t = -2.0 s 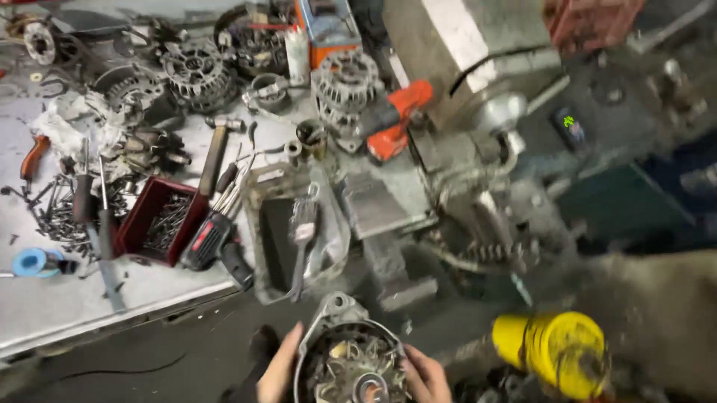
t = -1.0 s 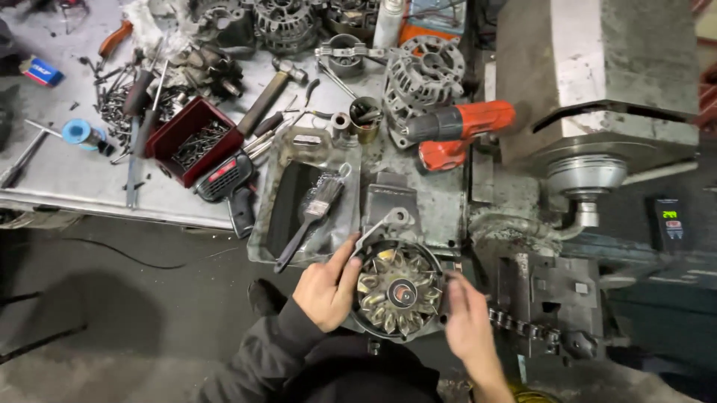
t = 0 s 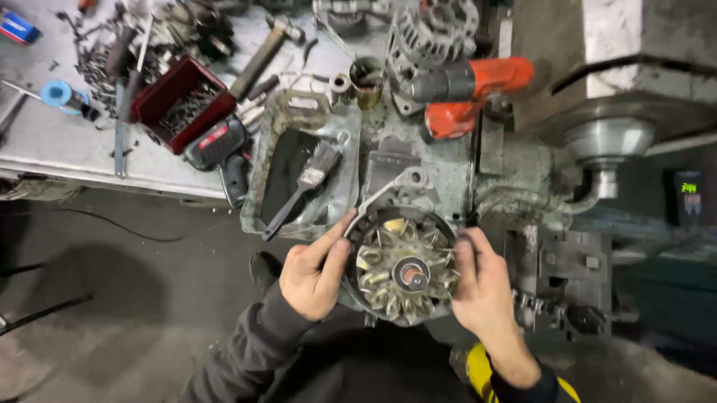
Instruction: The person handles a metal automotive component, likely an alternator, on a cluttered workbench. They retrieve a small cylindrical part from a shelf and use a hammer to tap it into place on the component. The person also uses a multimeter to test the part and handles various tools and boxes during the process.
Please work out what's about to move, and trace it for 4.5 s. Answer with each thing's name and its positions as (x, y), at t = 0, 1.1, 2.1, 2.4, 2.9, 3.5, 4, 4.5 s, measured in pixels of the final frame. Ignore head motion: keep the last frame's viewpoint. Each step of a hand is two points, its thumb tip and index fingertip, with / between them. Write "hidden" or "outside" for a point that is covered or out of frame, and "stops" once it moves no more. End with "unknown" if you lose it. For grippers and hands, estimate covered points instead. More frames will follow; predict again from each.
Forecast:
alternator housing with rotor: (403, 263) (401, 256) (408, 255) (406, 251) (404, 258) (404, 251) (404, 258) (316, 299)
left hand: (342, 240)/(350, 211) (352, 241)/(358, 210) (348, 234)/(351, 207) (350, 237)/(355, 209) (355, 242)/(359, 213) (351, 236)/(355, 209) (348, 241)/(353, 212) (266, 272)/(319, 268)
right hand: (453, 237)/(447, 239) (450, 243)/(455, 244) (441, 240)/(446, 239) (450, 237)/(443, 242) (438, 259)/(449, 246) (455, 239)/(449, 251) (453, 243)/(447, 248) (400, 290)/(391, 266)

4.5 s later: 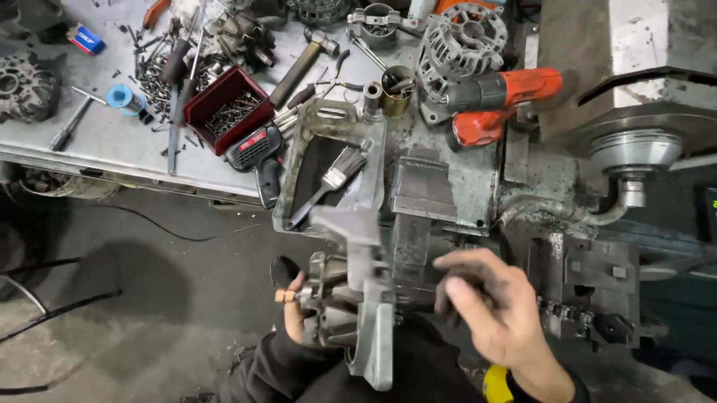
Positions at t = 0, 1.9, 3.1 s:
alternator housing with rotor: (353, 300) outside outside
left hand: (308, 270)/(358, 270) outside outside
right hand: (441, 295)/(431, 272) outside outside

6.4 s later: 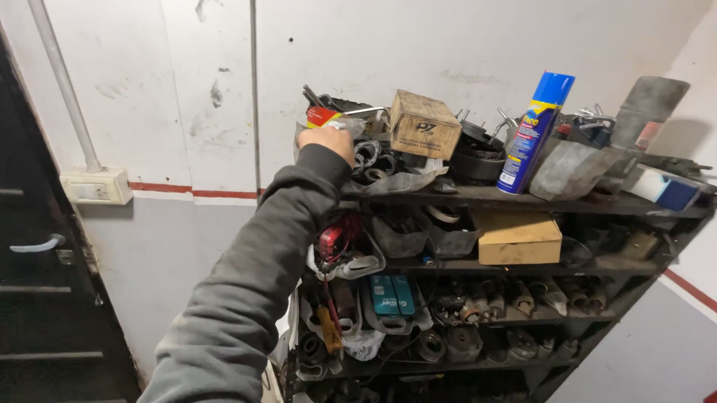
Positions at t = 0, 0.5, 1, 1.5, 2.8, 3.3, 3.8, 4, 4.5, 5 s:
flat dark metal washer: hidden (409, 152) outside outside (483, 322) hidden hidden hidden hidden hidden
left hand: (342, 140)/(340, 141) (390, 148)/(389, 143) outside outside (499, 323)/(499, 310) (361, 199)/(370, 175) outside outside outside outside

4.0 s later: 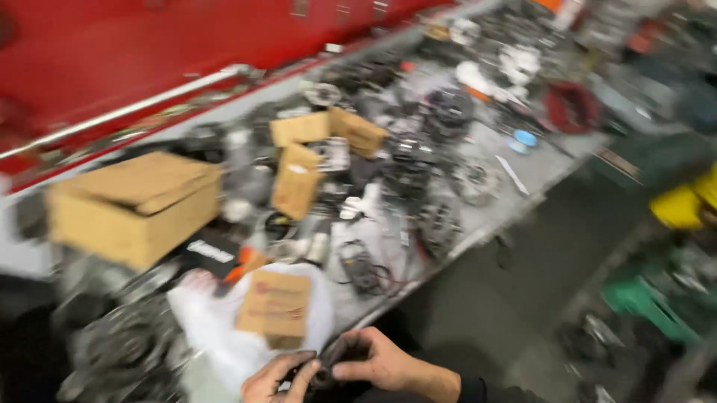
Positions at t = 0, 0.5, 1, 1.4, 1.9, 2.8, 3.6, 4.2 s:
dark cylindrical pulley: (336, 360) (424, 286) (420, 233) (461, 226) (460, 225) (457, 219) (447, 227) hidden
flat dark metal washer: hidden (458, 239) (450, 225) hidden hidden hidden hidden hidden
left hand: (316, 360)/(309, 353) (435, 281)/(427, 269) (431, 237)/(419, 222) (437, 235)/(418, 200) stops
right hand: (337, 375)/(333, 366) (467, 241)/(466, 239) (453, 223)/(451, 223) (450, 229)/(455, 210) (451, 225)/(454, 216) (451, 226)/(454, 208) (439, 223)/(451, 225) (443, 214)/(451, 218)

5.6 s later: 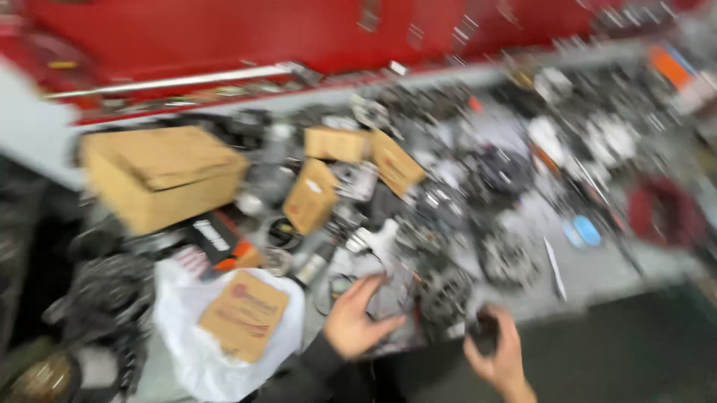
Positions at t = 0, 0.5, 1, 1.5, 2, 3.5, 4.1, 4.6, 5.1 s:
alternator housing with rotor: (443, 297) hidden hidden hidden hidden hidden hidden hidden (483, 319)
dark cylindrical pulley: (484, 332) (289, 369) outside hidden hidden hidden hidden hidden (516, 370)

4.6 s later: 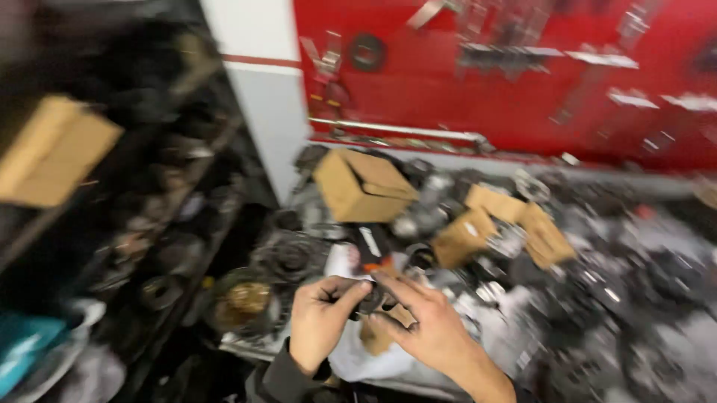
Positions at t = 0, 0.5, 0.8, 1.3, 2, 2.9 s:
alternator housing with rotor: hidden (590, 381) (574, 373) (577, 366) (563, 363) (555, 350)
dark cylindrical pulley: hidden outside outside (578, 393) (564, 390) hidden
left hand: (360, 281)/(360, 288) (582, 382)/(578, 361) (577, 358)/(566, 338) (576, 354)/(565, 337) (563, 361)/(557, 335) (551, 357)/(542, 332)
right hand: (367, 321)/(369, 286) outside outside/(598, 394) (567, 395)/(582, 377) (551, 392)/(571, 392) (567, 374)/(562, 396)

